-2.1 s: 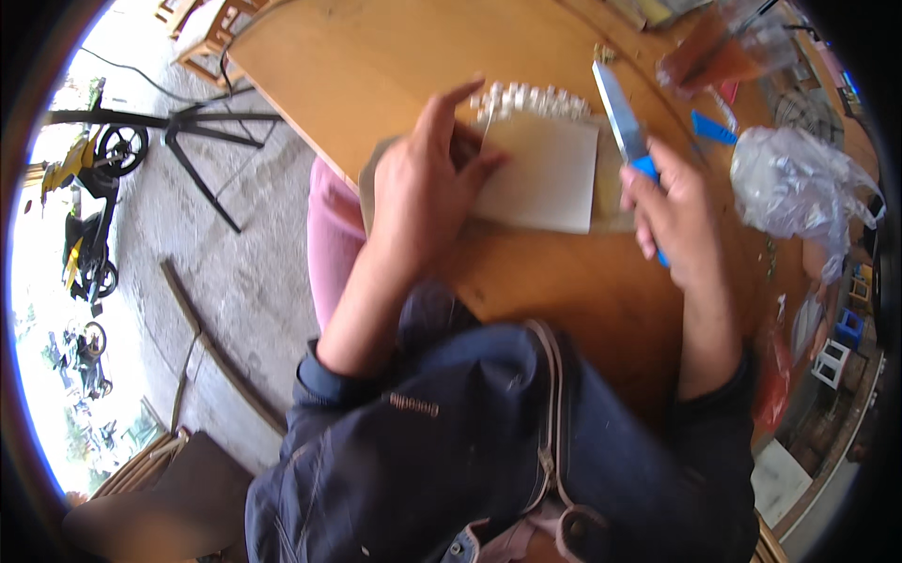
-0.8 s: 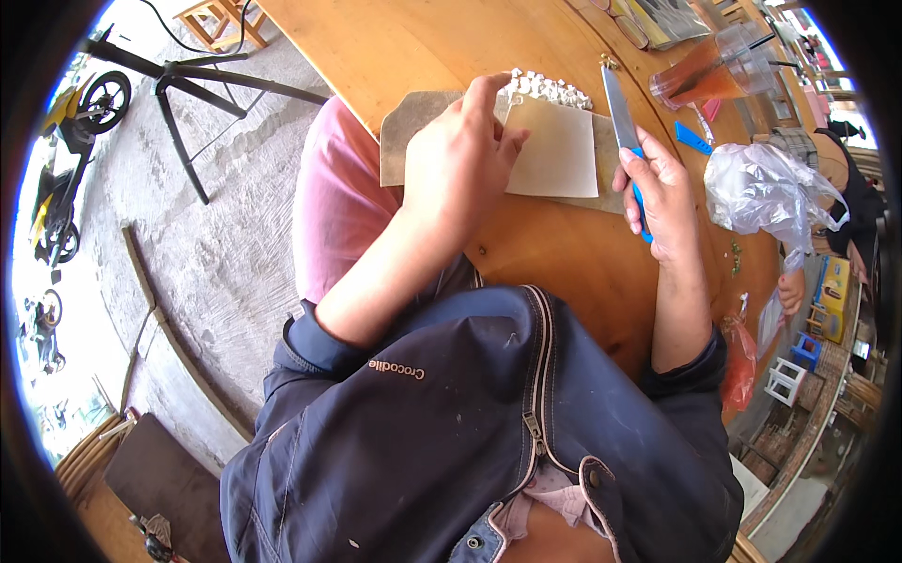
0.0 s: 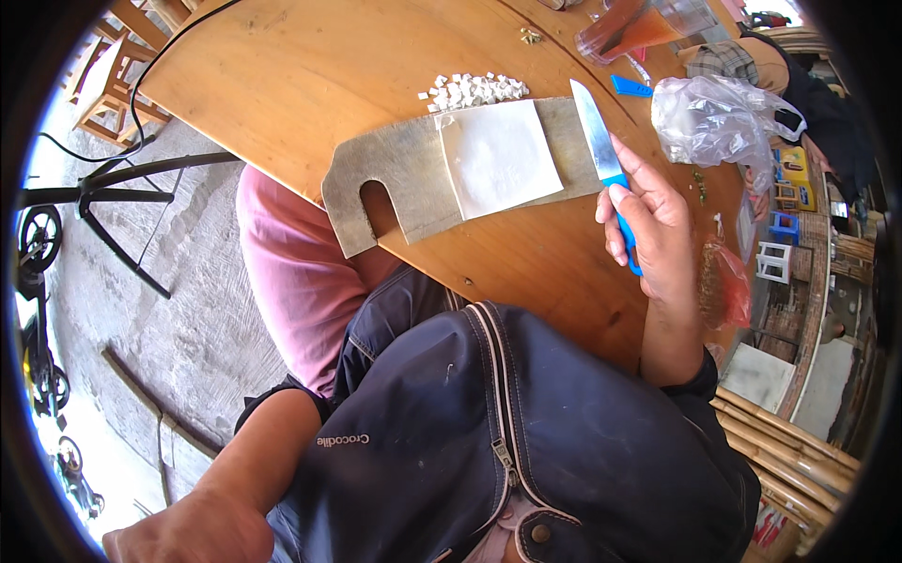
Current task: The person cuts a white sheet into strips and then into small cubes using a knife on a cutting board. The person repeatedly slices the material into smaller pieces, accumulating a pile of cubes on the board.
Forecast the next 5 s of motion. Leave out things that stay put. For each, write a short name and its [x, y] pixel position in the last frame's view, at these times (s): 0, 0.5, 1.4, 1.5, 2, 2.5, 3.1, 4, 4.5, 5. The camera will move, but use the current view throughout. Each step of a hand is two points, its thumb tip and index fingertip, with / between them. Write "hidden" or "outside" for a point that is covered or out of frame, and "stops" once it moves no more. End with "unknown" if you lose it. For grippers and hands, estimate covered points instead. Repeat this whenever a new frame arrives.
blue-handled knife: [610, 172] [614, 175] [587, 165] [592, 167] [622, 173] [602, 176] [595, 183] [595, 185] [597, 179] [599, 176]
left hand: [385, 497]/[416, 392] [396, 449]/[412, 385] [350, 451]/[354, 444] [412, 386]/[404, 383] [317, 197]/[316, 185] [268, 245]/[274, 237] [211, 165]/[227, 168] [294, 89]/[261, 48] [500, 216]/[510, 146] [523, 219]/[513, 149]
right hand: [613, 188]/[601, 139] [614, 187]/[606, 140] [587, 181]/[582, 133] [592, 182]/[590, 132] [621, 190]/[629, 138] [597, 196]/[606, 146] [596, 203]/[598, 150] [598, 206]/[591, 156] [594, 195]/[595, 148] [597, 192]/[599, 145]

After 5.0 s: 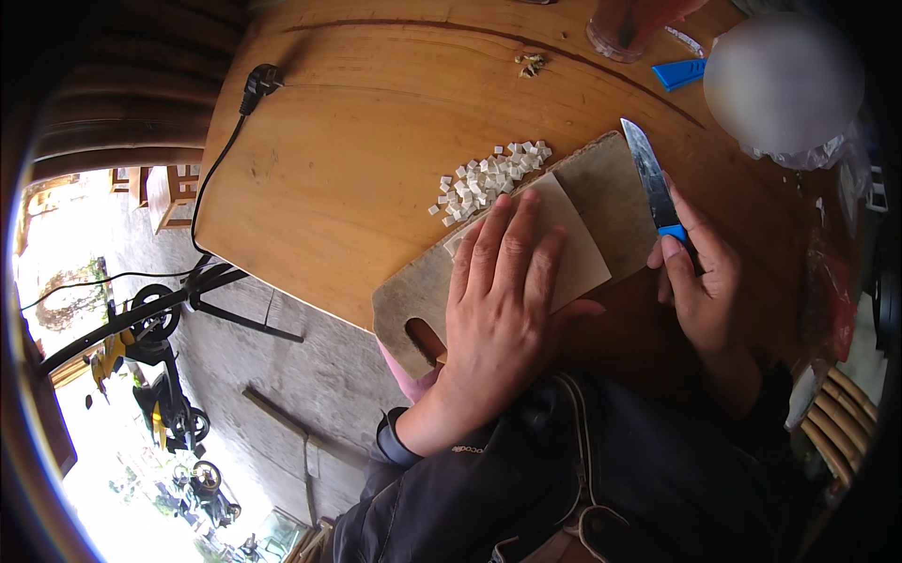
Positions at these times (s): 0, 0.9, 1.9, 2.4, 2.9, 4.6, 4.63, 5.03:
blue-handled knife: [668, 221] [601, 247] [602, 266] [619, 299] [635, 333] [584, 228] [585, 228] [560, 205]
left hand: [583, 299]/[556, 227] [572, 278]/[559, 212] [571, 262]/[557, 209] [572, 260]/[553, 211] [562, 259]/[551, 209] [566, 270]/[548, 214] stops
right hand: [669, 241]/[662, 178] [629, 308]/[602, 221] [595, 303]/[572, 220] [618, 331]/[590, 244] [631, 361]/[612, 282] [621, 297]/[590, 224] [620, 297]/[590, 224] [599, 305]/[568, 218]

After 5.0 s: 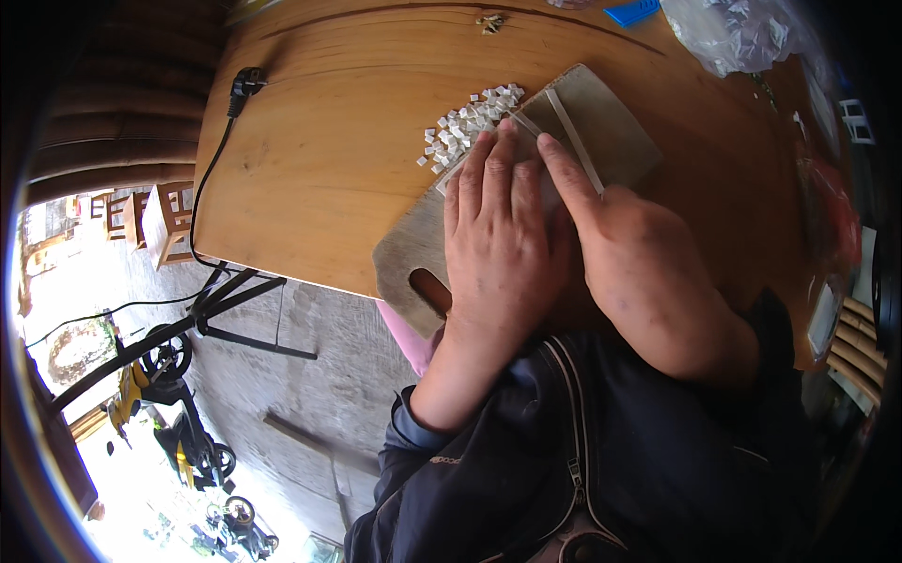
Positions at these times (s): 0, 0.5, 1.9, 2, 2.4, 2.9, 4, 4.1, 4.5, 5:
blue-handled knife: [537, 137] [614, 226] [580, 175] [560, 162] [542, 155] [544, 161] [653, 246] [662, 250] [570, 177] [537, 159]
left hand: [558, 201]/[528, 144] [556, 206]/[530, 151] [546, 211]/[522, 159] [547, 212]/[521, 162] [551, 212]/[524, 162] [537, 196]/[523, 160] [528, 203]/[523, 160] [527, 203]/[521, 160] [529, 210]/[515, 160] [540, 217]/[518, 157]
right hand: [598, 230]/[547, 146] [618, 263]/[572, 173] [636, 244]/[592, 172] [615, 233]/[571, 160] [598, 228]/[553, 154] [598, 252]/[553, 163] [673, 292]/[650, 217] [677, 285]/[651, 208] [618, 240]/[570, 161] [604, 233]/[550, 160]

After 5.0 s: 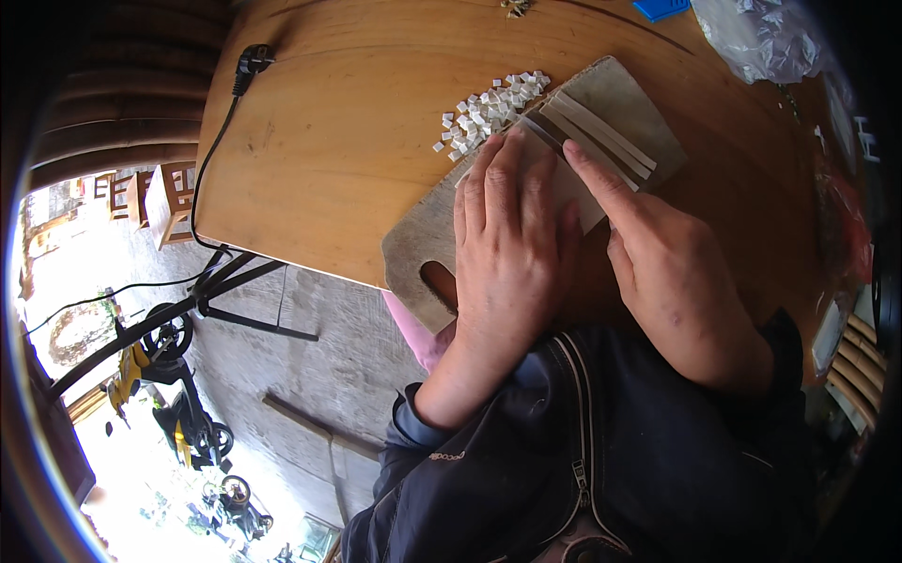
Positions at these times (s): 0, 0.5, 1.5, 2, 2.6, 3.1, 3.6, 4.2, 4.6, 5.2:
blue-handled knife: [562, 152] [553, 147] [627, 232] [663, 230] [558, 163] [597, 214] [585, 198] [613, 235] [662, 245] [626, 214]
white strip: [591, 149] [591, 149] [591, 149] [602, 135] [603, 136] [603, 136] [603, 136] hidden hidden hidden
white strip: hidden hidden [566, 160] [596, 139] [597, 142] [597, 142] [597, 142] [597, 142] [597, 142] hidden
white strip: hidden hidden hidden hidden hidden hidden [555, 156] [555, 156] [570, 162] [589, 144]
left hand: [561, 211]/[542, 148] [559, 207]/[542, 149] [567, 229]/[539, 157] [570, 232]/[540, 156] [571, 238]/[538, 168] [562, 234]/[537, 162] [549, 229]/[540, 166] [544, 225]/[543, 159] [546, 229]/[540, 163] [566, 255]/[537, 172]
right hand: [626, 234]/[576, 154] [613, 238]/[563, 157] [665, 320]/[637, 238] [703, 302]/[673, 225] [622, 245]/[570, 166] [597, 248]/[549, 161] [634, 290]/[590, 204] [647, 329]/[625, 242] [694, 314]/[669, 234] [658, 260]/[618, 182]

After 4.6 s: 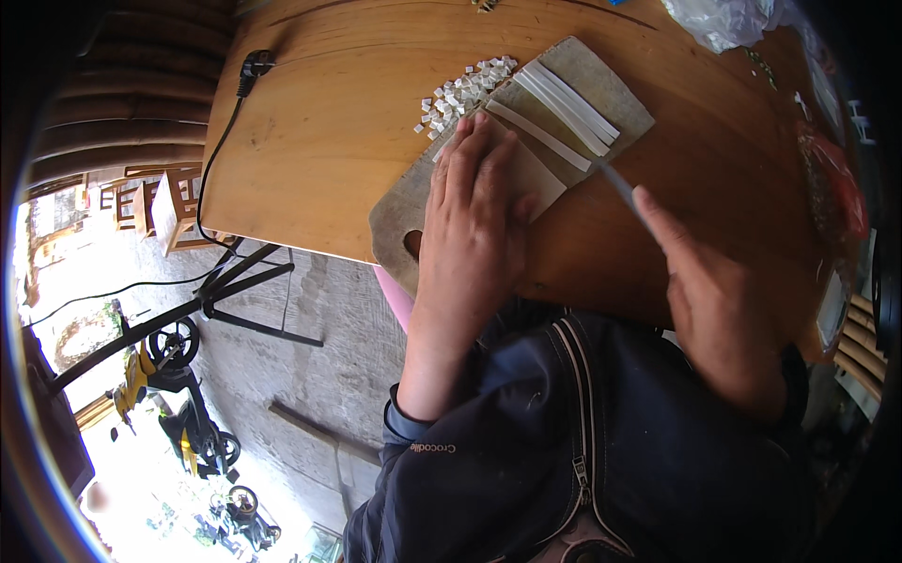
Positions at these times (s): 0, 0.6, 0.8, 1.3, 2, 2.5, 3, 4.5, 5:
blue-handled knife: [637, 205] [597, 177] [547, 143] [519, 137] [533, 147] [569, 176] [606, 204] [506, 137] [525, 155]
white strip: [540, 135] [551, 113] [551, 113] [551, 113] [551, 113] [551, 113] [551, 113] hidden hidden
white strip: hidden hidden hidden hidden hidden [524, 138] [530, 136] [539, 119] [539, 119]
left hand: [524, 202]/[511, 138] [546, 228]/[509, 146] [552, 219]/[509, 141] [552, 216]/[506, 145] [547, 214]/[507, 147] [547, 209]/[504, 147] [542, 207]/[502, 146] [537, 222]/[499, 154] [536, 212]/[497, 148]
right hand: [681, 275]/[641, 191] [636, 221]/[583, 146] [612, 212]/[551, 139] [595, 213]/[529, 139] [603, 230]/[538, 153] [635, 260]/[576, 183] [669, 282]/[618, 210] [585, 216]/[515, 144] [590, 233]/[530, 158]

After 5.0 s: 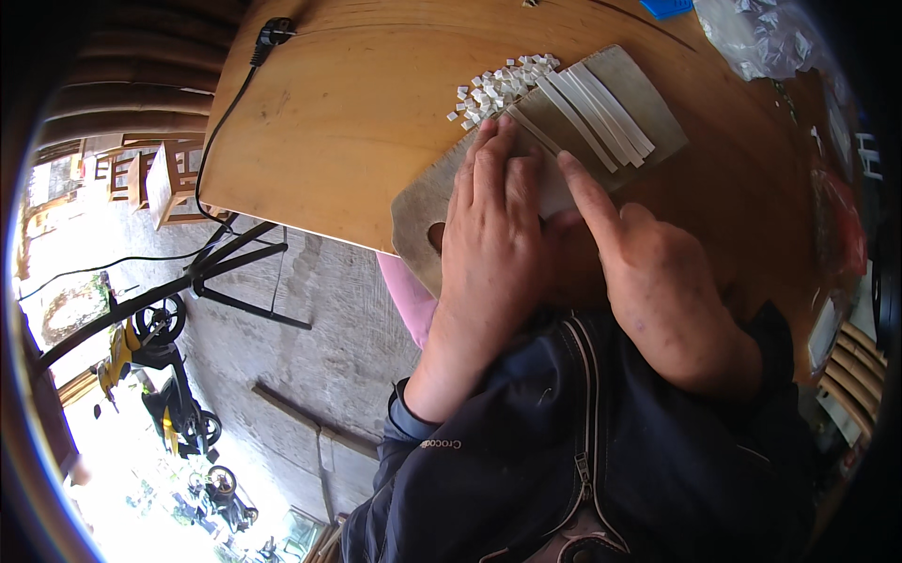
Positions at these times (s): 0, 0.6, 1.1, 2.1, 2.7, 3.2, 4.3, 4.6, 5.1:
blue-handled knife: [557, 156] [593, 189] [626, 222] [543, 147] [543, 150] [576, 182] [608, 217] [663, 252] [645, 212]
white strip: hidden [550, 145] [553, 146] [574, 124] [574, 124] [574, 124] [574, 124] [574, 124] hidden
white strip: hidden hidden hidden hidden hidden [545, 146] [545, 146] [565, 151] [574, 139]
left hand: [559, 215]/[530, 146] [558, 209]/[526, 148] [558, 208]/[525, 148] [565, 234]/[527, 152] [564, 231]/[525, 150] [565, 228]/[523, 152] [562, 224]/[521, 152] [562, 224]/[522, 152] [561, 231]/[520, 159]
right hand: [612, 242]/[563, 161] [649, 277]/[601, 197] [671, 297]/[642, 220] [612, 222]/[558, 150] [595, 236]/[548, 156] [624, 270]/[590, 189] [653, 304]/[621, 224] [691, 290]/[655, 219] [663, 246]/[627, 176]

